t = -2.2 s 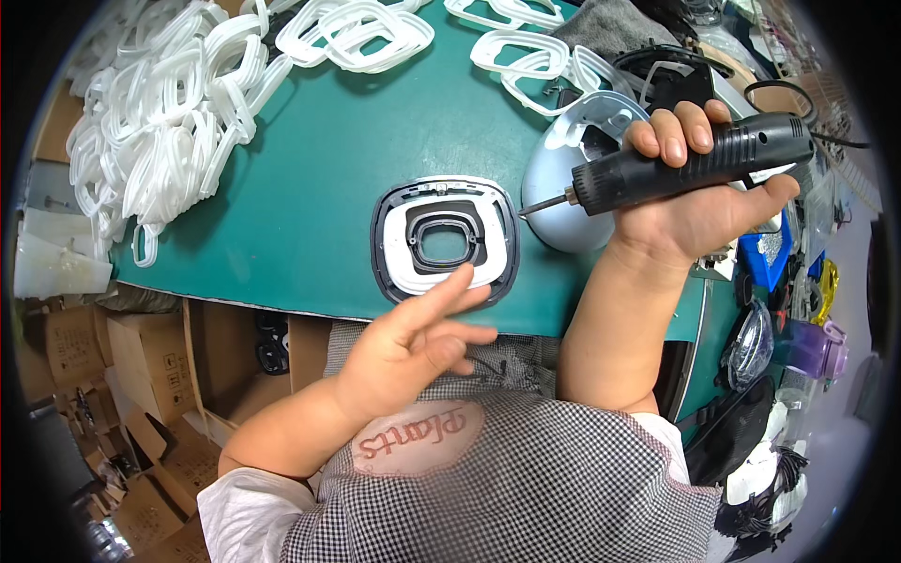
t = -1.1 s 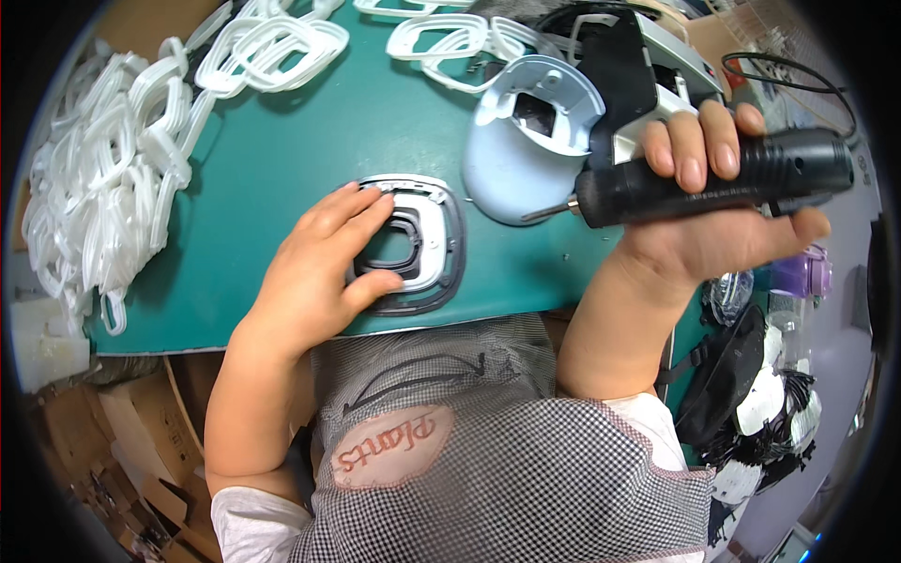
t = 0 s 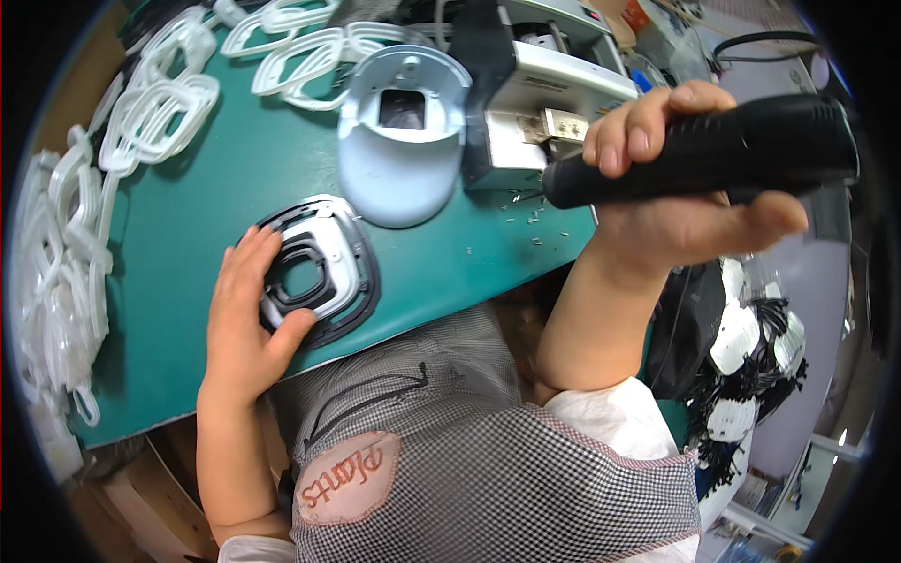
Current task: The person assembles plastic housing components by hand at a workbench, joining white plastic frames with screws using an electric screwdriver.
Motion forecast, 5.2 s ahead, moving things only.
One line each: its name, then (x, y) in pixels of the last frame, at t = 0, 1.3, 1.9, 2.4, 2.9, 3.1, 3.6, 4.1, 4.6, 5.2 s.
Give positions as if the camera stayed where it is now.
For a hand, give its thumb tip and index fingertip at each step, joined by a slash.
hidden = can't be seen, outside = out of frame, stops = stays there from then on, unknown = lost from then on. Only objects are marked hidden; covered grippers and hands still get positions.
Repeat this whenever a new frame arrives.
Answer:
black electric screwdriver: (700, 155) (548, 144) (719, 153) (489, 232) (231, 232) (221, 232) (211, 230) (226, 211) (354, 174) (397, 95)
black and white housing assembly: (313, 272) (319, 270) (317, 268) (306, 273) (301, 281) (298, 282) (296, 282) (295, 283) (250, 319) hidden
right hand: (798, 266)/(687, 89) (727, 275)/(492, 63) (804, 237)/(714, 105) (751, 356)/(424, 91) (460, 359)/(181, 214) (444, 368)/(178, 213) (411, 346)/(173, 219) (383, 264)/(194, 185) (762, 280)/(337, 2) (623, 94)/(366, 39)

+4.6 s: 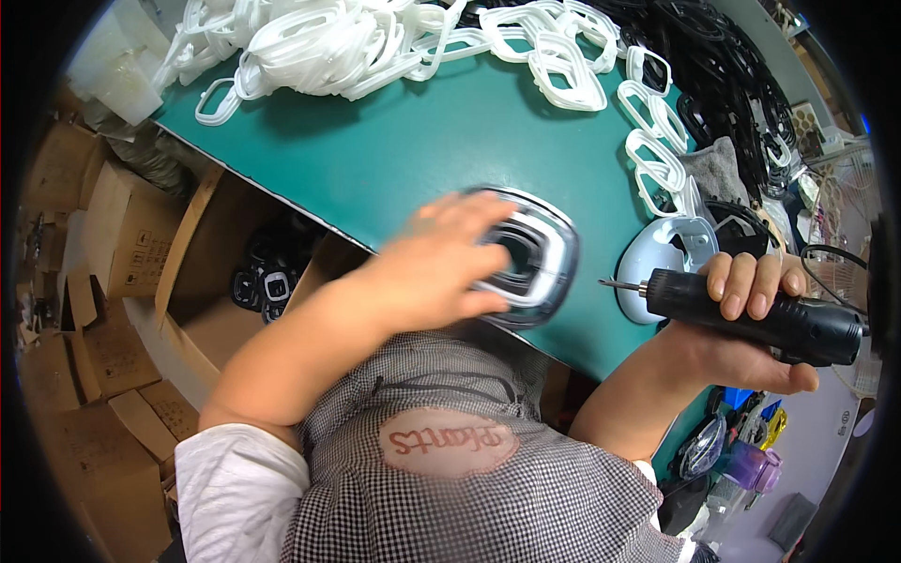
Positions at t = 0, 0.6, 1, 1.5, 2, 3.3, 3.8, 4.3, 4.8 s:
black electric screwdriver: (749, 312) (739, 283) (752, 281) (756, 280) (751, 294) (742, 296) (749, 286) (745, 293) (748, 301)
black plastic housing base: hidden hidden hidden (658, 64) (633, 145) (562, 273) stops
white plastic frame: hidden hidden hidden hidden hidden (606, 83) (607, 43) (623, 183) (581, 267)
white plastic frame: (648, 70) (648, 70) (648, 70) (672, 85) (676, 97) (676, 97) (676, 97) (676, 97) hidden
left hand: (491, 304)/(493, 266) (438, 139)/(453, 113) (632, 47)/(651, 42) (648, 82)/(642, 54) (573, 159)/(620, 133) (550, 166)/(574, 140) (567, 43)/(566, 34) (574, 141)/(569, 157) (534, 289)/(536, 291)
right hand: (806, 398)/(792, 282) (785, 354)/(750, 251) (777, 341)/(735, 251) (779, 340)/(733, 249) (783, 350)/(752, 260) (791, 353)/(773, 262) (792, 339)/(768, 255) (788, 350)/(779, 267) (794, 358)/(779, 285)

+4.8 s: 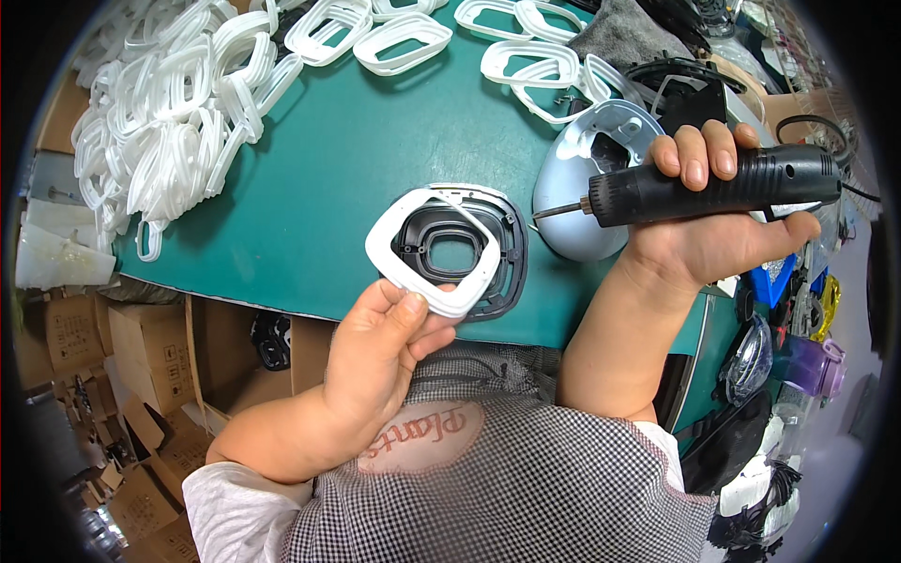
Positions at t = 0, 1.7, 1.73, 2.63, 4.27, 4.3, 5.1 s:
black electric screwdriver: (711, 184) (704, 180) (702, 180) (817, 344) (670, 174) (660, 162) (461, 233)
black plastic housing base: (458, 252) (458, 248) (457, 248) hidden (472, 250) (468, 251) (477, 239)
white plastic frame: (432, 253) (455, 243) (454, 244) hidden (467, 249) (465, 251) (475, 234)
left hand: (412, 291)/(425, 288) (436, 291)/(439, 198) (433, 292)/(441, 200) unknown
right hand: (814, 249)/(750, 141) (810, 236)/(741, 131) (810, 236)/(741, 131) (823, 446)/(837, 306) (635, 297)/(545, 154) (627, 293)/(544, 146) (405, 328)/(542, 221)

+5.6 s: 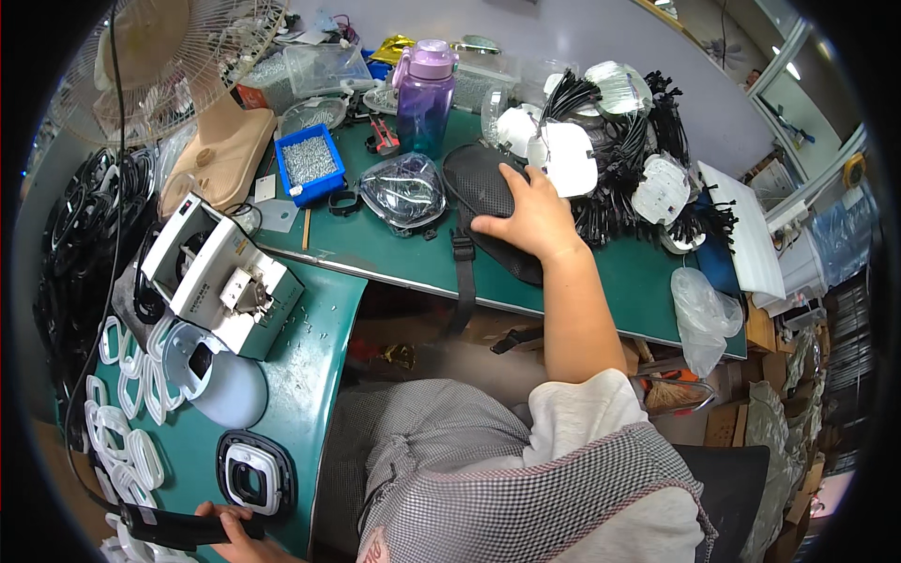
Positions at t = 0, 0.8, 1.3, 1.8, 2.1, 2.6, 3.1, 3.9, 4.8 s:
black electric screwdriver: (183, 528) hidden hidden hidden hidden (162, 512) (168, 510) (175, 511) (221, 478)
black waist bag: (496, 204) (474, 189) (491, 204) (522, 231) (566, 248) (637, 266) (632, 291) (647, 269) hidden
left hand: (220, 511)/(209, 499) (261, 547)/(242, 545) (212, 495)/(208, 490) (203, 498)/(191, 482) (197, 500)/(190, 491) (196, 505)/(184, 495) (193, 504)/(193, 496) (198, 503)/(190, 493) (281, 514)/(247, 499)
right hand: (483, 222)/(509, 161) (495, 228)/(489, 173) (519, 228)/(520, 203) (563, 229)/(567, 219) (610, 248)/(615, 238) (680, 272)/(684, 264) (597, 316)/(628, 260) (630, 303)/(640, 241) (245, 546)/(192, 500)

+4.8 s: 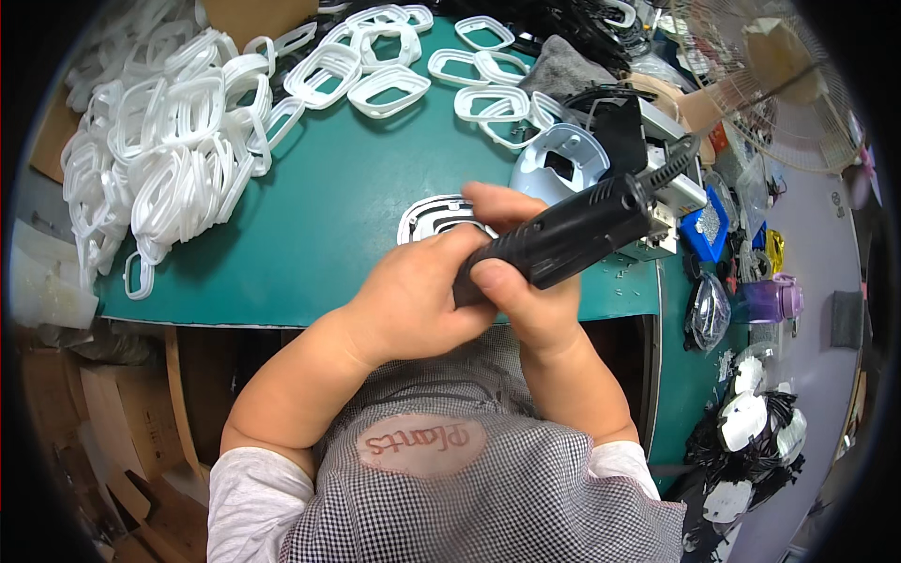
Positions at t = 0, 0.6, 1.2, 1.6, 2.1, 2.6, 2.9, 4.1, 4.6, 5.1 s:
black electric screwdriver: (556, 239) (741, 322) (674, 309) (670, 308) (642, 297) (593, 240) (526, 219) (614, 239) (569, 197) (587, 166)
black plastic housing base: (443, 225) (455, 254) (460, 250) (456, 248) (456, 248) (455, 249) (456, 251) (455, 250) (213, 389) hidden
white plastic frame: (443, 228) (453, 251) (456, 247) (456, 245) (456, 245) (454, 246) (454, 248) (456, 248) (210, 388) hidden
left hand: (497, 307)/(489, 258) (436, 288)/(440, 213) (441, 281)/(440, 211) (511, 303)/(521, 287) (488, 325)/(490, 318) (430, 275)/(418, 216) (435, 284)/(425, 218) (464, 308)/(449, 264) (240, 394)/(174, 374) (379, 60)/(370, 34)
right hand: (474, 278)/(500, 191) (782, 372)/(782, 300) (722, 359)/(710, 280) (753, 358)/(731, 261) (740, 326)/(696, 232) (708, 320)/(631, 169) (625, 299)/(534, 145) (739, 314)/(661, 151) (674, 224)/(585, 128) (596, 191)/(564, 152)

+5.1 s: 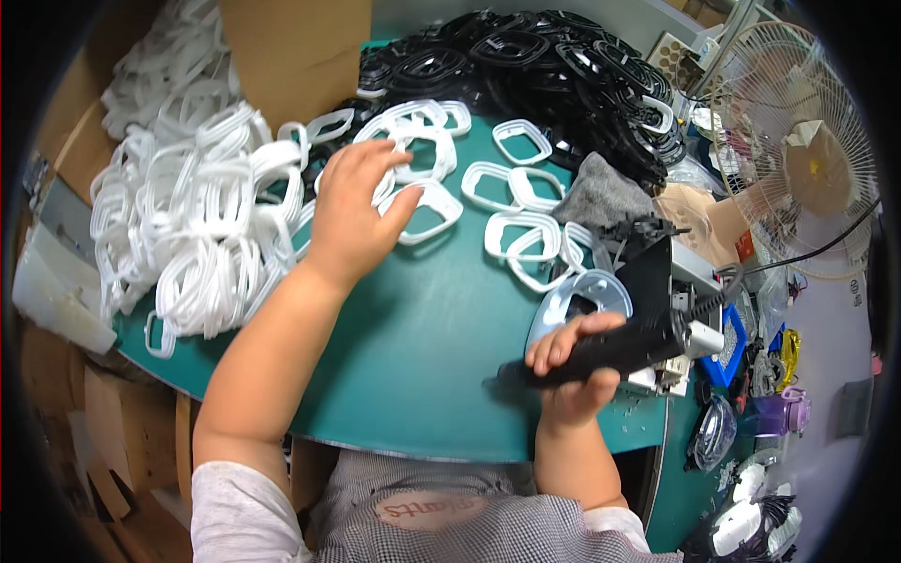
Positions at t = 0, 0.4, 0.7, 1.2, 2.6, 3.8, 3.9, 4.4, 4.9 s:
black electric screwdriver: (608, 348) (608, 380) (608, 373) (620, 353) (619, 346) (634, 356) stops
black plastic housing base: hidden (435, 67) (454, 76) (452, 275) (466, 394) stops
white plastic frame: hidden hidden hidden hidden (437, 200) (438, 400) (438, 389) (453, 384) (464, 391)
left hand: (412, 193)/(405, 160) (449, 92)/(428, 61) (449, 84)/(436, 71) (444, 210)/(445, 225) (400, 227)/(402, 219) (426, 433)/(438, 434) (409, 418)/(426, 415) (424, 348)/(431, 355) (448, 387)/(450, 345)
right hand: (611, 385)/(589, 322) (573, 417)/(552, 374) (568, 380)/(559, 360) (674, 368)/(615, 316) (680, 357)/(622, 306) (705, 363)/(662, 310) (707, 364)/(666, 312) (711, 347)/(671, 307) (710, 346)/(667, 305)

